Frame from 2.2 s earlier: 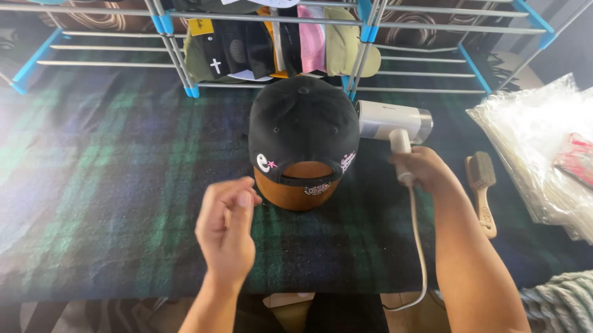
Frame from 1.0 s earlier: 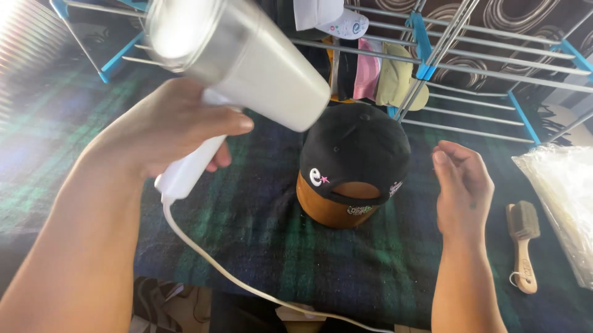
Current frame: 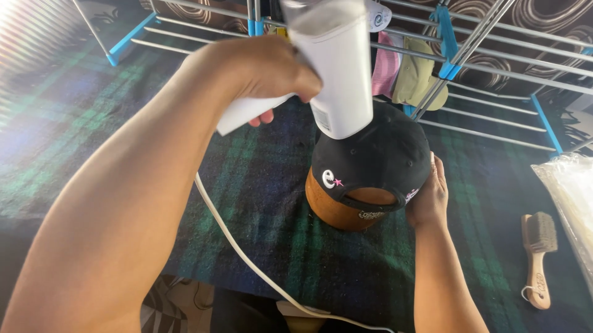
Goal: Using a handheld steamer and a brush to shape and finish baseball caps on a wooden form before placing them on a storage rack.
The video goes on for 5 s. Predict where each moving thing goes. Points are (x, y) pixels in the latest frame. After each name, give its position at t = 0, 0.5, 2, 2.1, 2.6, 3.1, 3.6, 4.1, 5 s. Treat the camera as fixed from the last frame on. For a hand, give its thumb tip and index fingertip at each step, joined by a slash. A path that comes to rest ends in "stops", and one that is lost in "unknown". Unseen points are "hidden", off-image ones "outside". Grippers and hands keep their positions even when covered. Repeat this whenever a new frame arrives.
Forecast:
white handheld steamer: (332, 69) (271, 119) (371, 64) (354, 59) (273, 123) (249, 118) (399, 89) (327, 122) (264, 215)
left hand: (306, 97)/(291, 89) (267, 150)/(265, 155) (343, 87)/(316, 68) (328, 82)/(306, 53) (266, 152)/(263, 165) (249, 167)/(242, 132) (362, 116)/(334, 114) (313, 183)/(316, 166) (280, 241)/(280, 234)
right hand: (431, 153)/(418, 148) (428, 155)/(418, 149) (430, 162)/(416, 147) (434, 155)/(430, 142) (439, 160)/(436, 145) (429, 160)/(414, 143) (434, 153)/(429, 139) (435, 157)/(424, 141) (431, 156)/(434, 141)

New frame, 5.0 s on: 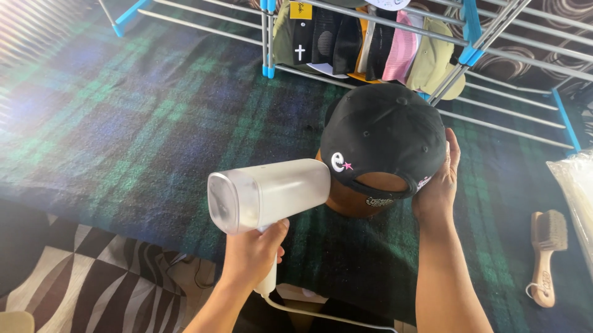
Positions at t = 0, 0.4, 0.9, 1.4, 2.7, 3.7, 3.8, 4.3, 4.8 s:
white handheld steamer: (269, 194) (307, 138) (276, 200) (295, 124) (329, 40) (467, 69) (482, 72) (507, 128) (484, 89)
left hand: (284, 222)/(284, 214) (317, 179)/(327, 168) (293, 224)/(288, 215) (309, 167)/(308, 173) (309, 65)/(295, 50) (412, 95)/(368, 105) (423, 96)/(382, 104) (419, 166)/(394, 157) (398, 135)/(351, 147)

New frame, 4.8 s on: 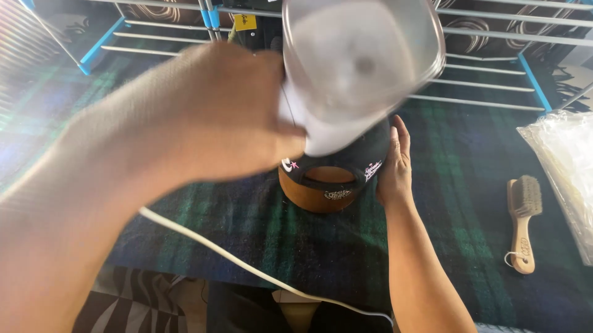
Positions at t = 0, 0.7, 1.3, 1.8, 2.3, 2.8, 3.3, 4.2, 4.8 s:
white handheld steamer: (354, 79) (414, 79) (350, 138) (364, 71) (480, 184) (458, 235) (537, 208) (449, 69) (442, 178)
left hand: (288, 133)/(248, 150) (351, 115)/(327, 117) (269, 187)/(256, 166) (315, 102)/(276, 116) (391, 171)/(399, 143) (392, 225)/(391, 221) (469, 271)/(481, 217) (291, 179)/(279, 150) (293, 184)/(278, 155)
right hand: (396, 130)/(394, 116) (392, 135)/(392, 118) (398, 134)/(396, 119) (397, 135)/(397, 120) (428, 149)/(427, 134) (529, 298)/(528, 267) (495, 236)/(476, 225) (449, 98)/(471, 104) (441, 197)/(420, 209)

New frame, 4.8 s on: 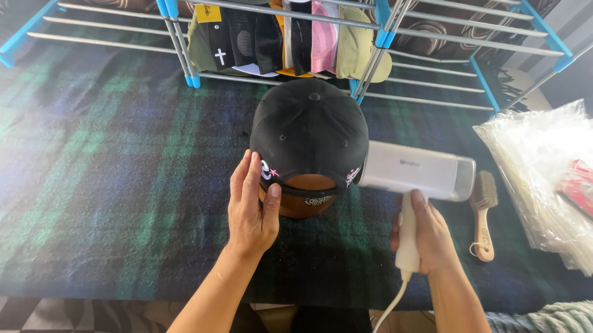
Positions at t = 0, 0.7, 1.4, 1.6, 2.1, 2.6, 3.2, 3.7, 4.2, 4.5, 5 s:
white handheld steamer: (417, 173) (429, 170) (443, 102) (466, 86) (397, 50) (412, 62) (410, 139) (463, 150) (416, 67) (442, 150) (413, 203)
right hand: (417, 191)/(397, 203) (425, 192)/(405, 198) (443, 124)/(439, 134) (467, 120)/(470, 133) (406, 74)/(411, 65) (424, 78)/(424, 99) (419, 153)/(405, 173) (459, 182)/(447, 197) (422, 99)/(427, 86) (425, 181)/(427, 195) (399, 226)/(389, 224)

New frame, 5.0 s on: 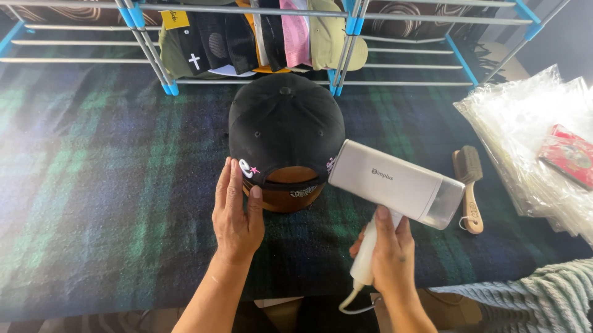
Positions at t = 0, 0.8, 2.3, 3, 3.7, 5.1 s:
white handheld steamer: (396, 185) (412, 145) (385, 112) (401, 74) (403, 95) (410, 209)
right hand: (383, 209)/(376, 208) (408, 168)/(394, 174) (393, 122)/(381, 148) (403, 125)/(410, 97) (404, 145)/(426, 157) (396, 237)/(386, 274)

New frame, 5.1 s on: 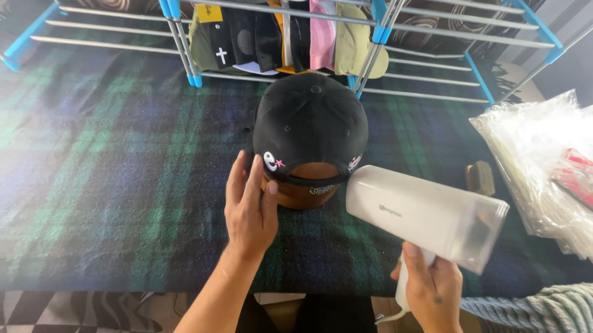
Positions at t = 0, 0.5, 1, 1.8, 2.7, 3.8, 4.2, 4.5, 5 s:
white handheld steamer: (426, 217) (281, 154) (324, 60) (301, 101) (326, 63) (249, 210) (202, 163) (200, 159) (178, 157)
left hand: (269, 187)/(257, 161) (324, 211)/(316, 202) (296, 106)/(270, 106) (266, 175)/(246, 173) (293, 114)/(266, 122) (250, 223)/(238, 198) (230, 195)/(220, 171) (230, 189)/(230, 198) (200, 190)/(202, 185)
right hand: (411, 243)/(397, 279) (288, 267)/(306, 211) (389, 133)/(383, 121) (374, 118)/(358, 111) (374, 121)/(356, 110) (375, 119)/(360, 111) (375, 119)/(363, 112) (375, 120)/(360, 108) (373, 119)/(353, 115)

